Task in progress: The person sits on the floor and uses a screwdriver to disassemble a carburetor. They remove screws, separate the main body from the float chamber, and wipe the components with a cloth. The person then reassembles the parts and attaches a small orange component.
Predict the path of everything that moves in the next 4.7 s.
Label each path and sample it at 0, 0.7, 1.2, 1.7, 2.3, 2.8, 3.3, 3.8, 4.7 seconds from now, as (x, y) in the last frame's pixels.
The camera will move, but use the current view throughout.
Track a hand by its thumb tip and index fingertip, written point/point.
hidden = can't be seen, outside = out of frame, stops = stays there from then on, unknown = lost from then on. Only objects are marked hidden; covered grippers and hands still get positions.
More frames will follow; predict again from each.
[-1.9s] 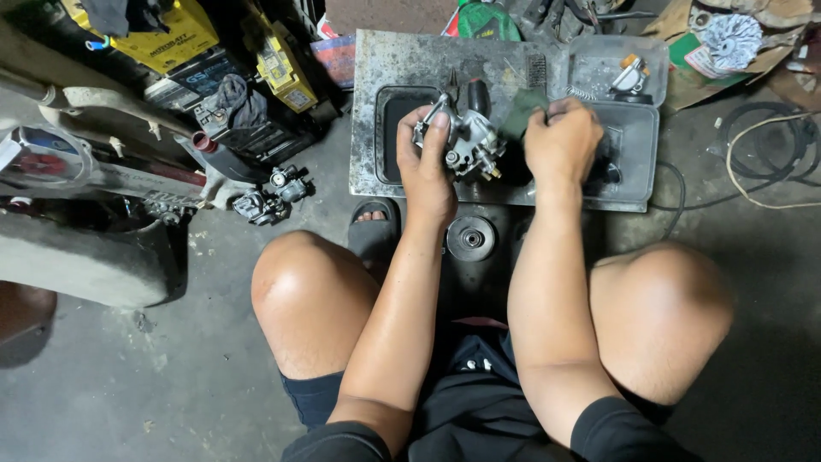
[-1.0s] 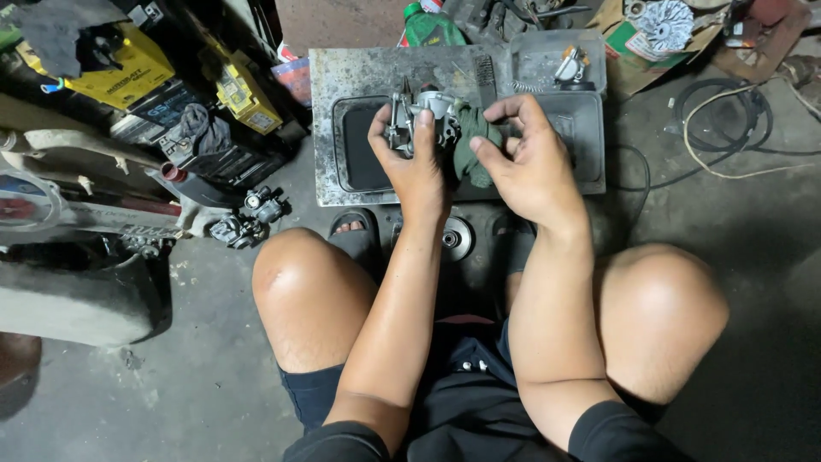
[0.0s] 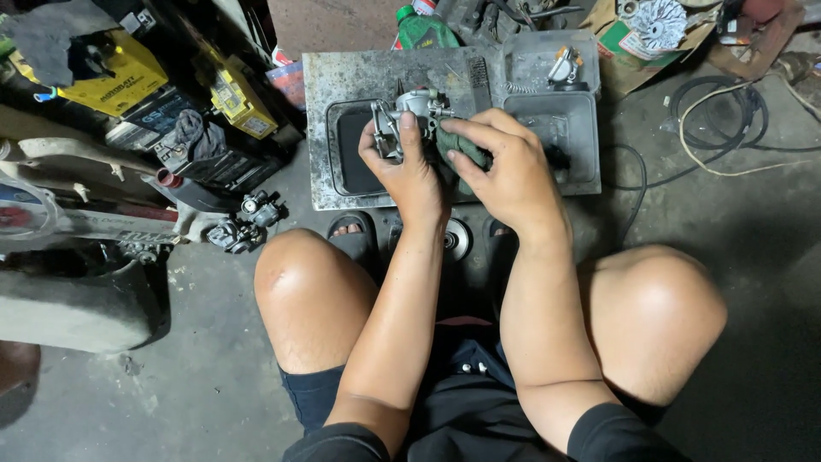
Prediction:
silver carburetor body: (414, 122) (414, 120) (412, 121) (410, 122) (418, 125) (415, 134) (407, 137) (409, 140) (412, 143)
dark green cloth: (460, 151) (458, 159) (456, 156) (455, 161) (467, 169) (517, 126) (482, 124) (466, 165) hidden
left hand: (412, 116)/(379, 123) (406, 110)/(380, 120) (394, 116)/(374, 124) (401, 113)/(375, 125) (401, 115)/(383, 125) (378, 125)/(381, 119) (365, 120)/(374, 117) (370, 122)/(374, 117) (371, 126)/(404, 112)
right hand: (453, 153)/(441, 124) (457, 160)/(438, 139) (459, 156)/(440, 129) (457, 167)/(435, 145) (477, 165)/(455, 150) (536, 120)/(527, 91) (487, 121)/(486, 100) (474, 127)/(474, 128) (445, 131)/(452, 125)

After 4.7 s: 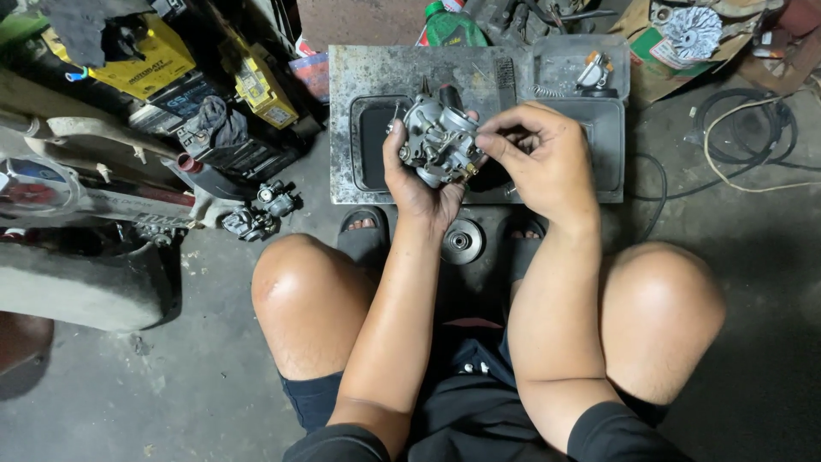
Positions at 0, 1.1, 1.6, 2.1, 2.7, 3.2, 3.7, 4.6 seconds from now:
silver carburetor body: (440, 141) (453, 136) (455, 136) (455, 143) (456, 147) (457, 146) (463, 151) (474, 146)
left hand: (400, 122)/(434, 110) (432, 115)/(421, 109) (438, 121)/(419, 120) (409, 109)/(447, 112) (402, 126)/(425, 110) (408, 126)/(428, 112) (420, 136)/(433, 100) (430, 123)/(440, 89)
right hand: (475, 131)/(483, 126) (486, 148)/(504, 141) (493, 150)/(500, 126) (535, 102)/(528, 113) (522, 113)/(510, 103) (521, 111)/(512, 103) (504, 122)/(496, 97) (496, 115)/(487, 126)

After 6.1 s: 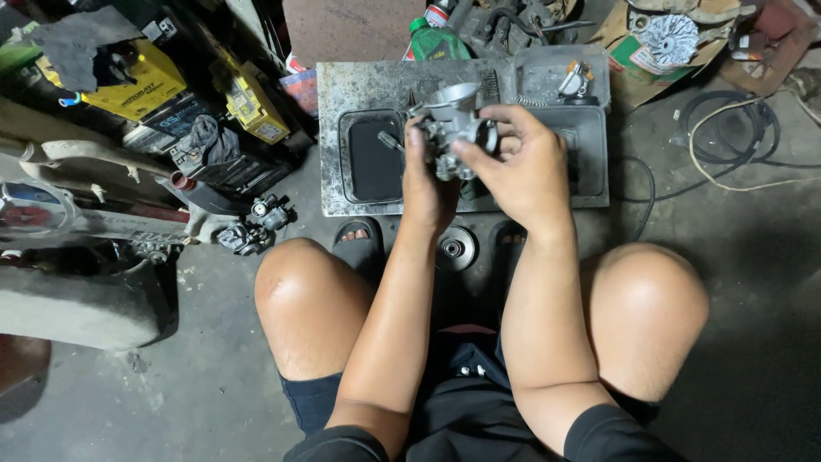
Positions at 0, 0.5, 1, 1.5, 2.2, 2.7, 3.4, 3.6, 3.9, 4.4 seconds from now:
silver carburetor body: (452, 131) (450, 142) (461, 136) (470, 137) (467, 135) (470, 123) (465, 132) (464, 136) (478, 131) (470, 119)
left hand: (412, 132)/(429, 112) (398, 129)/(451, 109) (416, 112)/(465, 104) (426, 118)/(454, 105) (413, 100)/(459, 94) (407, 72)/(477, 70) (404, 92)/(473, 83) (410, 94)/(473, 87) (429, 96)/(481, 99) (420, 106)/(434, 73)
right hand: (457, 150)/(479, 116) (539, 107)/(523, 111) (518, 101)/(520, 73) (464, 116)/(498, 69) (525, 67)/(502, 62) (539, 52)/(511, 63) (515, 84)/(506, 77) (513, 89)/(505, 83) (533, 82)/(523, 84) (513, 88)/(505, 91)

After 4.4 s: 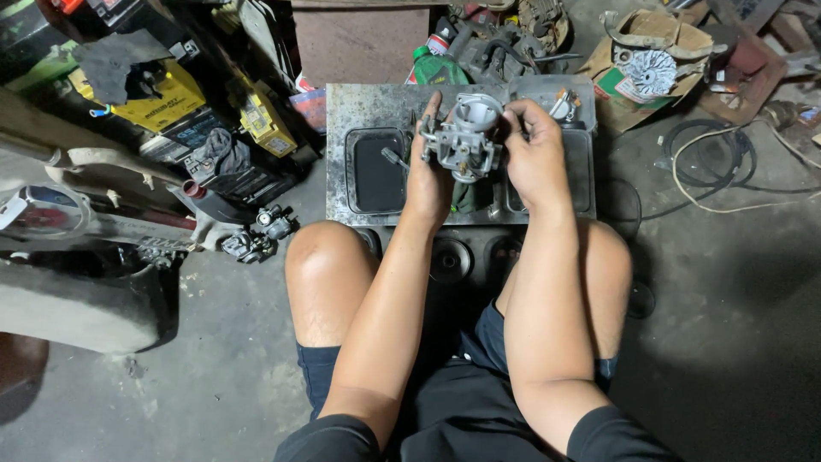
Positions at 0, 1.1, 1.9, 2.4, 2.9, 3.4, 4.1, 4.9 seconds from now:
silver carburetor body: (467, 139) (417, 150) (423, 137) (427, 137) (431, 139) (433, 146) (436, 148) (439, 137)
silver float chamber bowl: (564, 108) (564, 108) (567, 98) (568, 100) (570, 104) (544, 159) (540, 173) (540, 173)
left hand: (422, 126)/(435, 97) (375, 138)/(405, 118) (386, 130)/(405, 115) (388, 128)/(407, 111) (393, 129)/(410, 113) (395, 132)/(415, 117) (402, 134)/(419, 121) (402, 125)/(411, 113)
right hand: (506, 113)/(499, 115) (458, 140)/(452, 134) (552, 99)/(570, 100) (564, 94)/(579, 106) (589, 101)/(590, 104) (565, 150)/(567, 150) (557, 131)/(556, 132) (573, 112)/(588, 102)

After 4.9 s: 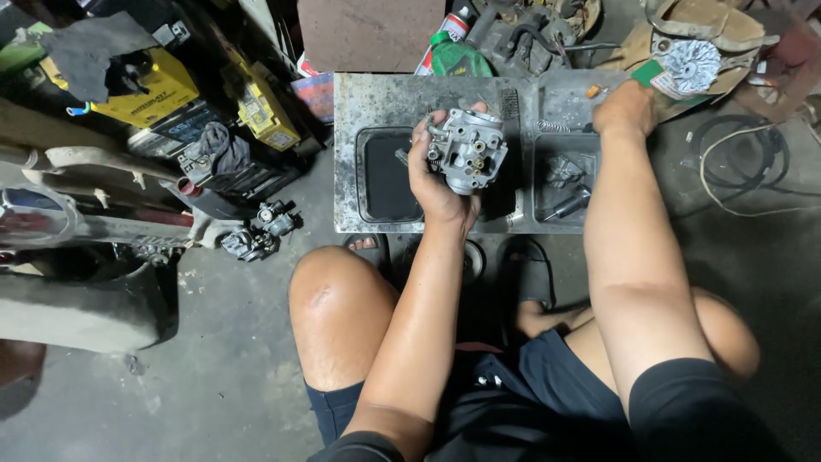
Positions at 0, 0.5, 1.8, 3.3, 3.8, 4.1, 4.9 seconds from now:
silver carburetor body: (468, 150) (464, 149) (455, 167) (450, 160) (456, 156) (460, 156) (463, 161)
orange carburetor float: (599, 92) (590, 82) (479, 185) (521, 168) (486, 183) (493, 185) (490, 169)
left hand: (427, 136)/(438, 121) (426, 128)/(437, 119) (451, 175)/(416, 134) (443, 151)/(422, 142) (435, 151)/(431, 140) (465, 189)/(435, 138) (495, 177)/(447, 142)
right hand: (605, 108)/(622, 98) (584, 100)/(594, 99) (484, 196)/(501, 176) (548, 164)/(534, 137) (512, 168)/(504, 155) (519, 164)/(511, 157) (515, 162)/(518, 151)

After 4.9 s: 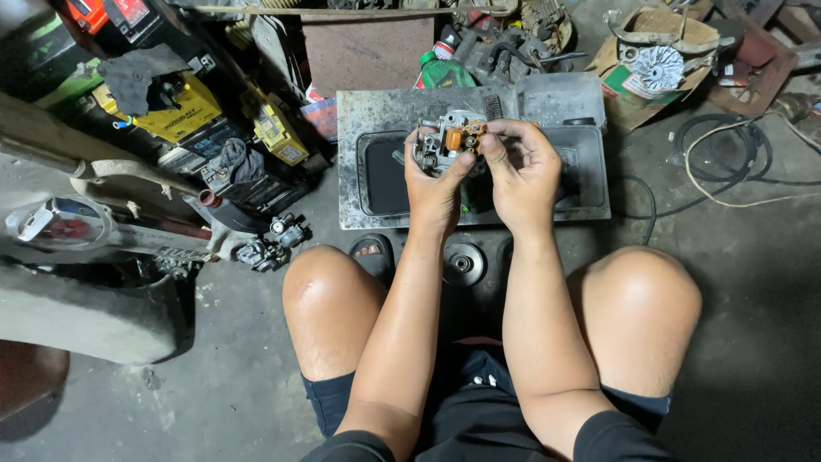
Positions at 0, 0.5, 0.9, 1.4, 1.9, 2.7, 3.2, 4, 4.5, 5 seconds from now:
silver carburetor body: (446, 144) (446, 145) (451, 146) (453, 146) (444, 143) (427, 139) (423, 137) (432, 134) (436, 134) (446, 130)
silver float chamber bowl: hidden hidden hidden hidden hidden hidden (544, 164) (537, 177) stops
orange carburetor float: (466, 139) (465, 140) (480, 145) (476, 145) (453, 140) (431, 132) (427, 131) (438, 129) (444, 131) (456, 127)
left hand: (474, 153)/(433, 130) (472, 153)/(433, 133) (479, 154)/(438, 136) (481, 160)/(437, 138) (458, 150)/(426, 131) (435, 135)/(401, 122) (431, 136)/(396, 120) (441, 136)/(413, 120) (447, 137)/(419, 121) (461, 142)/(427, 122)
right hand: (487, 133)/(490, 126) (492, 132)/(490, 122) (469, 145)/(497, 127) (503, 129)/(504, 122) (522, 125)/(514, 135) (506, 156)/(506, 148) (547, 172)/(561, 158) (546, 187)/(542, 181) (560, 149)/(564, 144) (549, 152)/(555, 149)

